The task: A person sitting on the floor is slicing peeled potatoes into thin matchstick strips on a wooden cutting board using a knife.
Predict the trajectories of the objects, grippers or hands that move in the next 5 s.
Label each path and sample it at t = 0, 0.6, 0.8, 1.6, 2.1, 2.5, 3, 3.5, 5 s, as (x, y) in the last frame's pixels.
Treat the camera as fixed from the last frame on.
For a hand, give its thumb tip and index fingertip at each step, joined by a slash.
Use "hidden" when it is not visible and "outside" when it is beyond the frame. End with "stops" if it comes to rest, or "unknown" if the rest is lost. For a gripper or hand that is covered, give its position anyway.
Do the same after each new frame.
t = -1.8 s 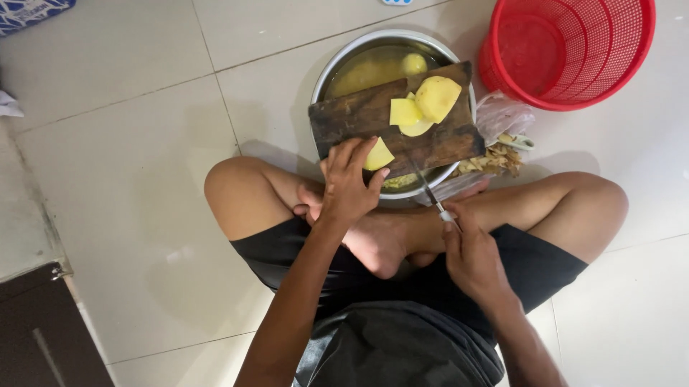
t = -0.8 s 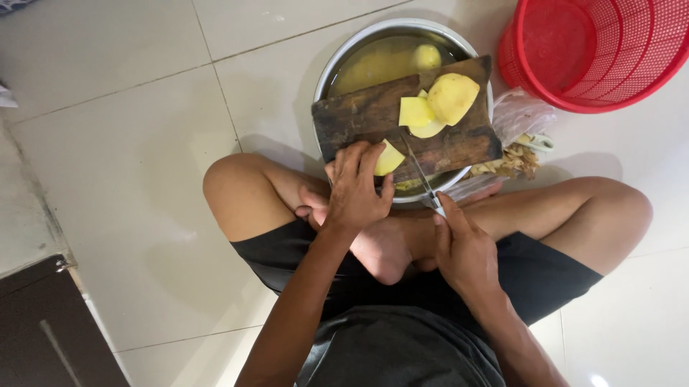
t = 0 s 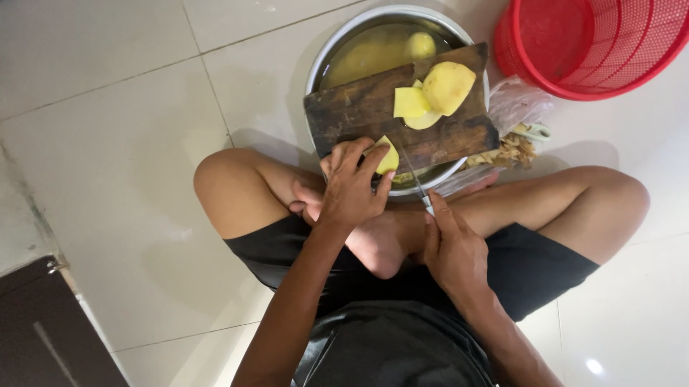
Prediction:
white-handled knife: (421, 190) (416, 184) (414, 182) (422, 199) (413, 186) (411, 173) (415, 190) (412, 191) (407, 173)
right hand: (426, 218)/(430, 190) (428, 216)/(427, 186) (424, 205)/(422, 180) (430, 225)/(434, 205) (418, 210)/(420, 183) (426, 205)/(425, 181) (431, 221)/(428, 193) (424, 219)/(424, 192) (421, 209)/(423, 183)

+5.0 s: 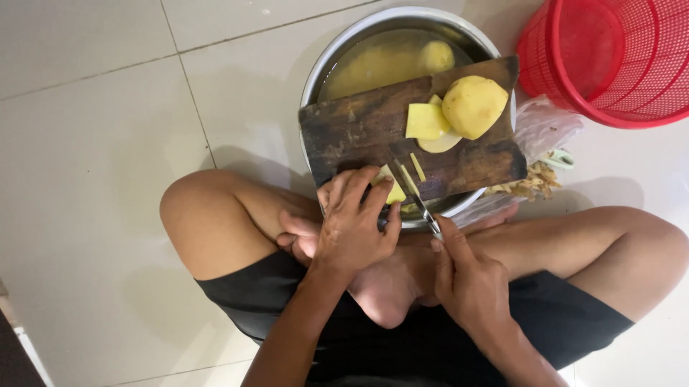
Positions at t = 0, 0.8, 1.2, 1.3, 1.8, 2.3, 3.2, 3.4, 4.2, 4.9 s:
white-handled knife: (420, 203) (415, 205) (417, 207) (417, 212) (418, 217) (416, 201) (411, 203) (412, 213) (416, 221) (414, 220)
right hand: (437, 248)/(439, 217) (428, 242)/(431, 213) (434, 248)/(436, 217) (433, 252)/(435, 221) (435, 255)/(436, 223) (432, 240)/(435, 211) (425, 238)/(426, 209) (425, 247)/(426, 216) (433, 258)/(435, 227) (431, 252)/(429, 218)

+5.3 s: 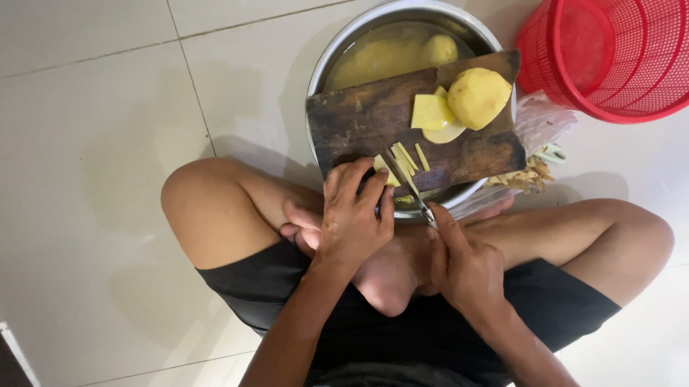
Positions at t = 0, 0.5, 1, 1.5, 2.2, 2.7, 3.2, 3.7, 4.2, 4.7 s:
white-handled knife: (419, 201) (417, 211) (419, 199) (418, 214) (415, 201) (412, 206) (411, 200) (407, 205) (405, 193) (412, 187)
left hand: (389, 184)/(387, 171) (391, 183)/(388, 173) (392, 184)/(386, 174) (387, 184)/(385, 177) (389, 183)/(382, 174) (384, 183)/(382, 174) (382, 184)/(377, 185) (379, 183)/(376, 190) (380, 182)/(376, 188) (374, 187)/(373, 167)
right hand: (432, 236)/(429, 209) (432, 240)/(427, 209) (430, 233)/(428, 205) (432, 244)/(432, 215) (426, 233)/(425, 207) (422, 239)/(422, 211) (419, 231)/(417, 204) (421, 239)/(421, 209) (418, 223)/(413, 201) (429, 220)/(429, 198)

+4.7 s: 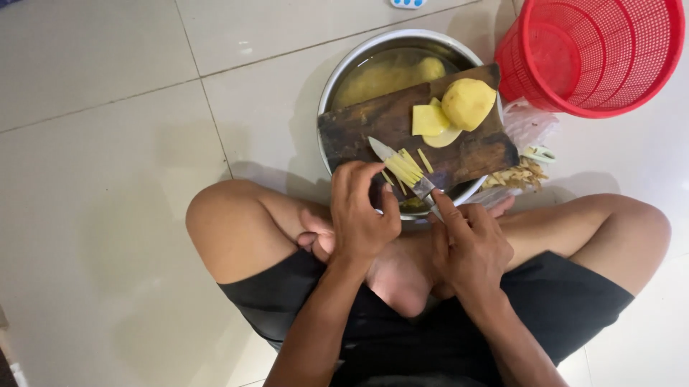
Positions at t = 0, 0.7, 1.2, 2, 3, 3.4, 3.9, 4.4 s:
white-handled knife: (419, 186) (429, 176) (456, 230) (456, 232) (443, 218) (449, 210) (446, 222) (442, 228)
bunch of potato matchsticks: (405, 168) (399, 171) (402, 169) (402, 169) (407, 166) (415, 156) stops
left hand: (385, 184)/(384, 165) (389, 188)/(410, 167) (375, 179)/(381, 164) (365, 186)/(385, 172) (375, 194)/(387, 170) (390, 187)/(389, 181) (391, 189)/(394, 176) (393, 188)/(394, 188)
right hand: (438, 215)/(436, 193) (445, 209)/(448, 189) (471, 253)/(472, 235) (475, 259)/(475, 243) (463, 243)/(465, 241) (467, 237)/(468, 222) (464, 257)/(467, 237) (459, 263)/(461, 241)

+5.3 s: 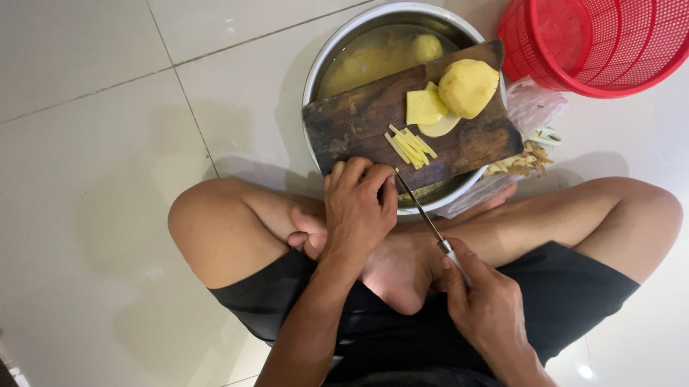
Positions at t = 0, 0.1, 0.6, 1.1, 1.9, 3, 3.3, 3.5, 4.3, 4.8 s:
white-handled knife: (431, 225) (429, 222) (428, 226) (427, 222) (427, 224) (422, 229) (425, 228) (422, 231) (428, 239) (445, 227)
thin potato strips: (390, 174) (390, 174) (389, 176) (385, 176) (383, 178) (380, 180) stops
left hand: (388, 179)/(392, 174) (388, 178)/(392, 175) (387, 181)/(388, 176) (389, 184)/(388, 176) (387, 184)/(383, 180) (381, 182)/(380, 184) (381, 186)/(380, 183) (379, 187)/(378, 187) (378, 187)/(376, 182) (377, 188)/(376, 181)
right hand: (448, 265)/(450, 237) (444, 262)/(447, 235) (446, 266)/(446, 239) (445, 264)/(446, 237) (446, 266)/(446, 237) (440, 268)/(440, 241) (444, 269)/(445, 241) (440, 272)/(440, 244) (447, 282)/(445, 257) (473, 262)/(468, 237)

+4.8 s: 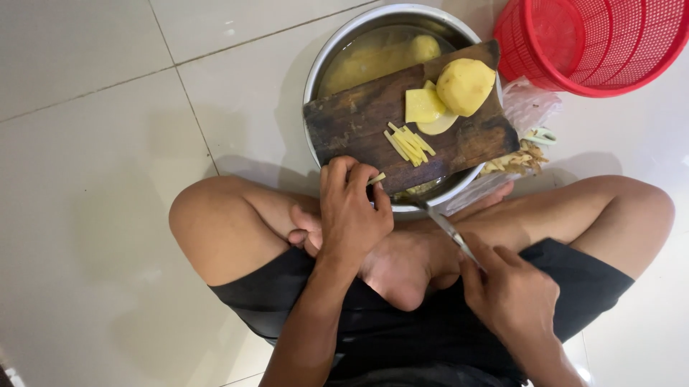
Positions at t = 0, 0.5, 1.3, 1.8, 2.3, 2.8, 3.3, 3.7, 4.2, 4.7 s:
white-handled knife: (444, 224) (470, 235) (419, 227) (419, 227) (421, 226) (416, 227) (416, 231) (415, 229) (419, 230) (413, 230)
right hand: (471, 257)/(466, 233) (494, 282)/(493, 254) (437, 267)/(441, 239) (438, 265)/(440, 237) (441, 267)/(443, 240) (437, 266)/(439, 240) stops

